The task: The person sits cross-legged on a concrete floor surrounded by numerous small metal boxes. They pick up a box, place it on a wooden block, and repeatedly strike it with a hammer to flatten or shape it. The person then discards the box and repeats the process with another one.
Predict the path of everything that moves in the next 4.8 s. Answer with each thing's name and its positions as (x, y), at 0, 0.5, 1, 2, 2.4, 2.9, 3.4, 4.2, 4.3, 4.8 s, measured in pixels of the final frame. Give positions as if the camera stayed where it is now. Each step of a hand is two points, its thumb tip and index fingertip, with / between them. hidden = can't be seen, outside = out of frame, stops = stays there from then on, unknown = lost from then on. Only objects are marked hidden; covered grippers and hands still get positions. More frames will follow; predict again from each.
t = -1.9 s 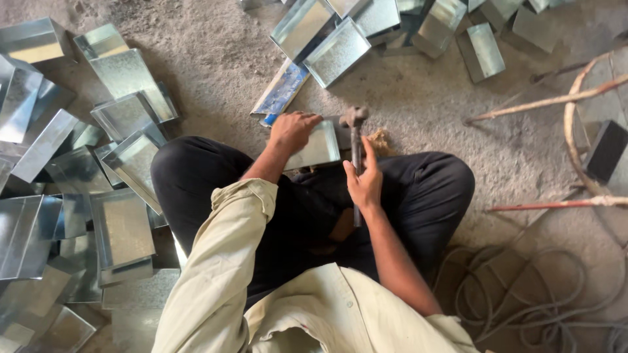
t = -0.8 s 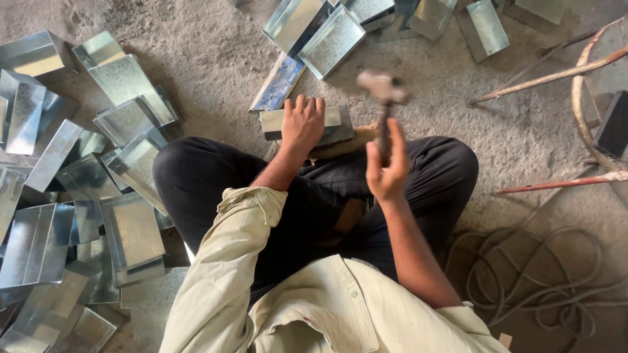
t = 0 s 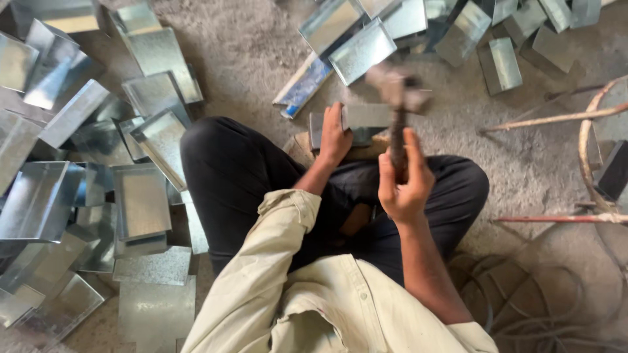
ball-peen hammer: (397, 126) (374, 132) (431, 152) (375, 158) (458, 162) (412, 157) (390, 181) (410, 176) (416, 171) (411, 173)
shallow sheet-metal box: (365, 117) (369, 122) (328, 134) (323, 118) (326, 131) (327, 132) (334, 124) (359, 118) (326, 117) (321, 135)
left hand: (343, 128)/(344, 106) (347, 131)/(348, 108) (339, 120)/(345, 102) (347, 145)/(342, 131) (354, 114)/(340, 125) (355, 113)/(340, 128) (347, 103)/(340, 122) (355, 113)/(348, 121) (352, 107)/(350, 100) (332, 130)/(336, 112)
right hand: (384, 155)/(408, 127) (375, 155)/(385, 123) (419, 175)/(444, 147) (371, 167)/(386, 145) (438, 182)/(475, 157) (404, 176)/(423, 151) (383, 191)/(396, 164) (403, 188)/(421, 165) (407, 190)/(425, 166) (403, 189)/(418, 165)

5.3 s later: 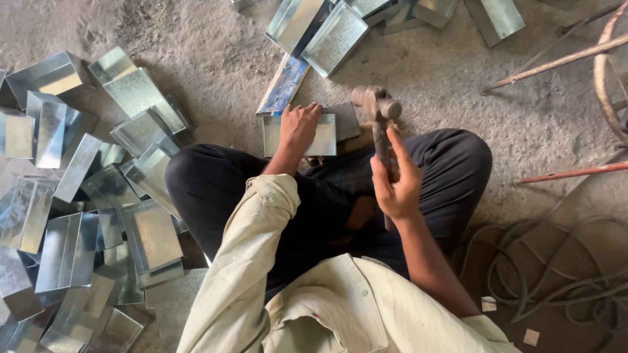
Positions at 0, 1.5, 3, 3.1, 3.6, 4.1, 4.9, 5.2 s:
ball-peen hammer: (381, 139) (376, 108) (363, 122) (371, 118) (369, 119) (380, 133) (477, 153) (384, 146)
shallow sheet-metal box: (299, 135) (341, 99) (307, 122) (308, 121) (308, 122) (308, 114) (312, 128) (310, 130)
left hand: (310, 120)/(319, 107) (322, 118)/(315, 98) (322, 111)/(323, 104) (322, 112)/(323, 104) (321, 114)/(321, 106) (338, 137)/(322, 122) (330, 106)/(320, 123) (327, 107)/(316, 127)
right hand: (376, 163)/(390, 135) (368, 146)/(388, 110) (363, 126)/(371, 100) (370, 124)/(378, 100) (364, 132)/(372, 110) (377, 150)/(385, 126) (443, 176)/(480, 159) (380, 157)/(387, 135)

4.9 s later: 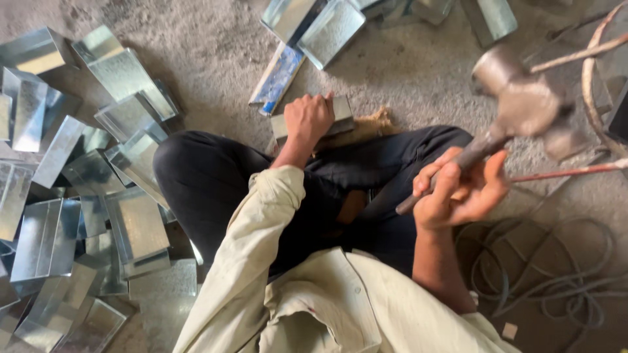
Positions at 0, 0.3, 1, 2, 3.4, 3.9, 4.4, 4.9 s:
ball-peen hammer: (486, 145) (387, 136) (376, 142) (376, 123) (347, 129) (350, 129) (370, 142) (363, 134)
shallow sheet-metal box: (311, 116) (309, 117) (314, 113) (323, 122) hidden hidden hidden hidden
shallow sheet-metal box: (140, 166) (140, 166) (140, 166) (140, 166) (140, 166) (136, 147) (199, 91) (298, 104)
left hand: (331, 93)/(319, 110) (327, 94)/(315, 114) (325, 96)/(314, 111) (301, 117)/(300, 107) (102, 184)/(77, 188) (136, 168)/(126, 166) (167, 100)/(147, 66) (279, 91)/(286, 81)
right hand: (449, 168)/(488, 152) (382, 147)/(391, 124) (372, 153)/(380, 128) (371, 135)/(381, 114) (336, 135)/(345, 118) (337, 138)/(344, 138) (370, 153)/(374, 136) (369, 162)/(377, 135)

